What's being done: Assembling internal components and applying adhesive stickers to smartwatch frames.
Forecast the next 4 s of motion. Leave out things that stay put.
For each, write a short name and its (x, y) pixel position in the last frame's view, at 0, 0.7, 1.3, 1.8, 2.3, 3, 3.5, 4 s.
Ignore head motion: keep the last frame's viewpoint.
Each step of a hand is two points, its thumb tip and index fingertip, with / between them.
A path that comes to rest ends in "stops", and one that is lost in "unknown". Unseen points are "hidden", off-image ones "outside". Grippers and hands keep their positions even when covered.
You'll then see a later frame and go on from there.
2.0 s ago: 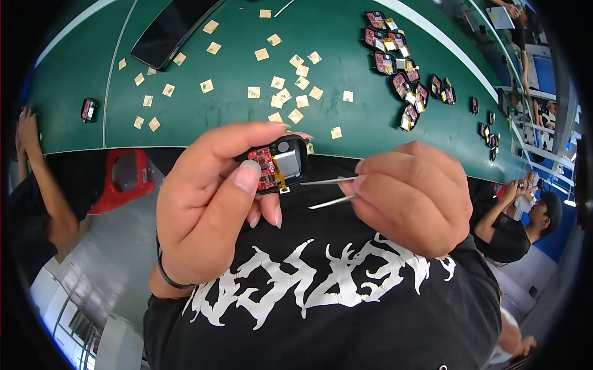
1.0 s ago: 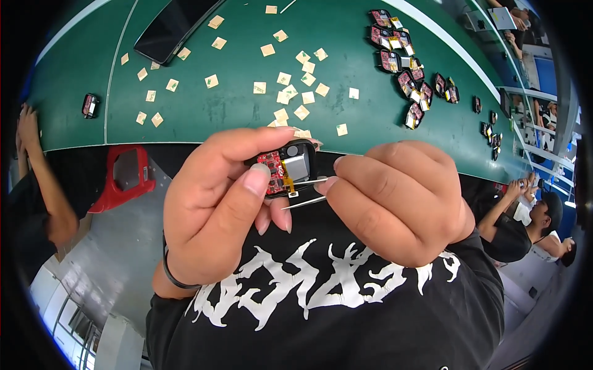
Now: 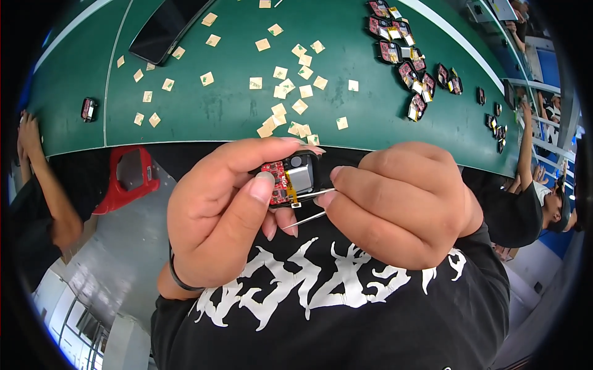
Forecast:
metal tweezers: (317, 203) (318, 204) (319, 167) (302, 193) (306, 182) (419, 106) (382, 105) (346, 152)
black smartwatch frame with red board: (289, 179) (289, 180) (264, 142) (261, 152) (260, 149) (87, 97) stops
black smartwatch frame with red board: (417, 108) (417, 108) (417, 108) (417, 108) (417, 108) (418, 107) (377, 89) (344, 106)
left hand: (256, 176)/(284, 138) (254, 177)/(282, 140) (259, 154)/(260, 104) (227, 178)/(244, 104) (221, 164)/(243, 101) (84, 100)/(70, 92) (314, 107)/(314, 76) (316, 79)/(332, 83)
right hand: (346, 205)/(341, 193) (344, 204)/(339, 192) (350, 175)/(353, 163) (330, 190)/(339, 173) (335, 174)/(340, 146) (402, 120)/(426, 104) (367, 112)/(375, 93) (342, 139)/(346, 126)

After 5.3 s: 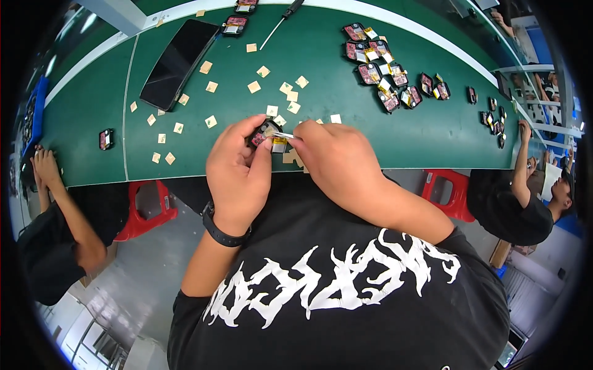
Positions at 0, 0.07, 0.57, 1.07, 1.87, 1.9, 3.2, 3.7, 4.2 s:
metal tweezers: (287, 136) (287, 136) (298, 137) (301, 119) (305, 124) (305, 124) (293, 107) (291, 153) (286, 154)
black smartwatch frame with red board: (266, 135) (265, 135) (261, 131) (263, 133) (261, 133) (261, 133) (266, 125) (267, 164) (269, 173)
tan square sticker backing: (271, 131) (271, 133) (276, 120) (281, 106) (291, 112) (291, 112) (270, 88) (266, 108) (260, 136)
left hand: (264, 142)/(260, 117) (265, 143)/(260, 115) (265, 140)/(259, 112) (265, 137)/(262, 116) (259, 134)/(259, 114) (259, 134)/(259, 114) (257, 141)/(252, 115) (255, 183)/(264, 151) (246, 191)/(258, 148)
right hand: (299, 145)/(310, 142) (298, 144)/(310, 142) (283, 151)/(283, 127) (279, 131)/(282, 129) (280, 134)/(282, 131) (279, 134)/(282, 131) (267, 129)/(271, 112) (273, 172)/(261, 145) (274, 179)/(259, 147)

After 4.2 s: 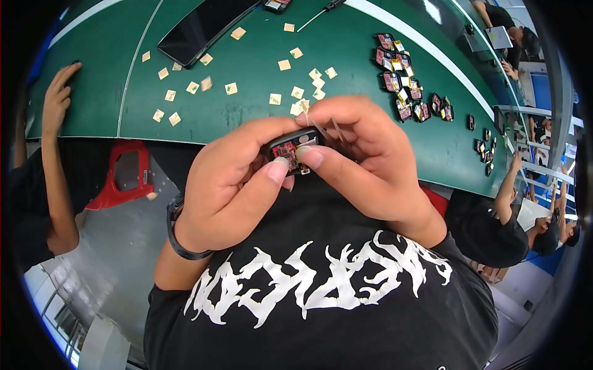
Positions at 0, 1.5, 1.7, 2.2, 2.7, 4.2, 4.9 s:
metal tweezers: (329, 131) (422, 122) (407, 112) (398, 112) (370, 130) (334, 154) (334, 144)
black smartwatch frame with red board: (294, 151) (97, 80) (97, 80) (97, 80) (97, 80) hidden hidden
black smartwatch frame with red board: (404, 108) (404, 108) (405, 107) (377, 104) (296, 123) (304, 139) (302, 136)
tan square sticker backing: hidden hidden hidden hidden hidden (319, 160) (316, 139)
left hand: (276, 162)/(295, 121) (94, 124)/(89, 117) (176, 110)/(176, 100) (334, 154)/(341, 112) (302, 132)/(310, 102) (303, 145)/(319, 120) (300, 144)/(300, 122)
right hand: (308, 155)/(303, 118) (400, 128)/(413, 125) (395, 113)/(408, 104) (372, 113)/(384, 99) (340, 118)/(366, 139) (333, 159)/(324, 142) (324, 152)/(326, 142)

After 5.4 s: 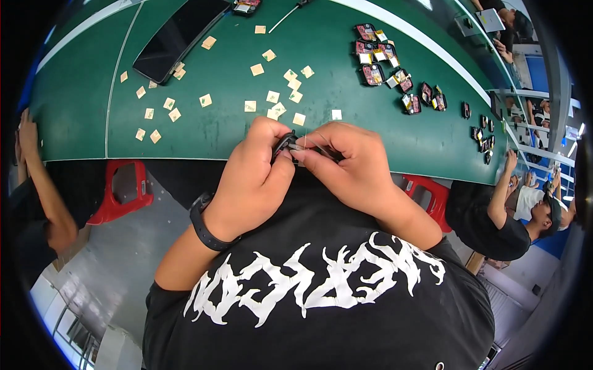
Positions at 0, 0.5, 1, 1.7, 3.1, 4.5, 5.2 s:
metal tweezers: (323, 152) (320, 145) (298, 124) (338, 153) hidden (402, 157) (352, 145)
black smartwatch frame with red board: (284, 147) (280, 147) (280, 156) (297, 162) (74, 115) (88, 69) hidden
black smartwatch frame with red board: (372, 75) (372, 75) (372, 75) (372, 75) (372, 75) (366, 77) (292, 121)
tan square sticker backing: (305, 142) (301, 130) (298, 118) (332, 141) hidden (432, 114) (326, 138)
left hand: (283, 152)/(285, 138) (287, 159)/(285, 138) (285, 165)/(286, 145) (290, 176)/(288, 147) (70, 129)/(74, 124) (350, 103)/(365, 86) (292, 134)/(293, 99)
right hand: (302, 155)/(305, 148) (292, 152)/(298, 146) (285, 155)/(305, 149) (301, 178)/(329, 168) (496, 311)/(492, 307) (391, 141)/(393, 129) (331, 146)/(360, 153)

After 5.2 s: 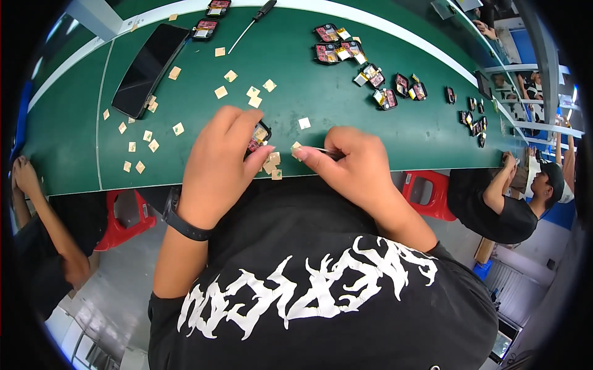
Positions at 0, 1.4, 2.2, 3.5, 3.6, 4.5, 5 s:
metal tweezers: (323, 151) (269, 134) hidden (288, 156) (280, 150) (282, 201) (322, 180)
black smartwatch frame with red board: (258, 137) (234, 143) (247, 158) (215, 166) (209, 144) (216, 204) (273, 188)
tan square sticker backing: (261, 134) (245, 135) (274, 148) (276, 154) (270, 150) (268, 211) (309, 176)
left hand: (262, 149)/(257, 115) (246, 145)/(233, 120) (255, 165)/(240, 131) (235, 168)/(244, 143) (228, 155)/(237, 131) (236, 190)/(242, 164) (273, 190)/(278, 154)
right hand: (302, 155)/(334, 157) (282, 142)/(290, 137) (276, 152)/(284, 149) (259, 167)/(267, 162) (255, 159)/(262, 149) (260, 196)/(261, 187) (289, 182)/(288, 176)

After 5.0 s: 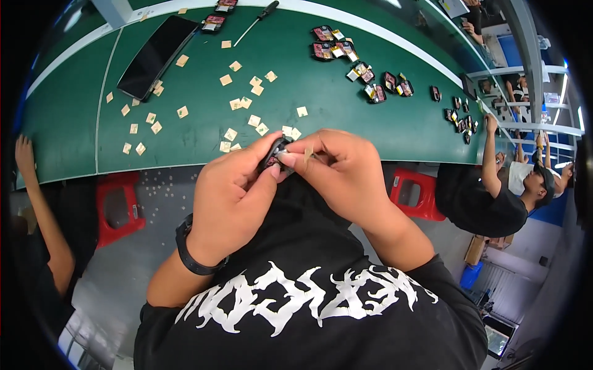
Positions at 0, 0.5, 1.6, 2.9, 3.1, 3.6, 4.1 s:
metal tweezers: (321, 158) hidden (276, 173) (335, 69) (317, 75) (270, 107) (251, 114)
black smartwatch frame with red board: (278, 157) (280, 151) (218, 123) (80, 80) (67, 77) (67, 77) hidden
black smartwatch frame with red board: (323, 52) (323, 52) (323, 52) (323, 52) (323, 52) (227, 104) (227, 108)
tan square sticker backing: (308, 154) (311, 181) (261, 185) hidden hidden hidden hidden
left hand: (273, 169)/(278, 136) (275, 163)/(284, 132) (215, 143)/(238, 113) (64, 132)/(58, 130) (81, 108)/(75, 104) (225, 110)/(230, 88) (231, 114)/(231, 87)
right hand: (290, 160)/(288, 156) (288, 162)/(291, 148) (268, 148)/(251, 131) (330, 71)/(331, 63) (329, 70)/(330, 68) (267, 120)/(266, 105) (258, 124)/(266, 113)

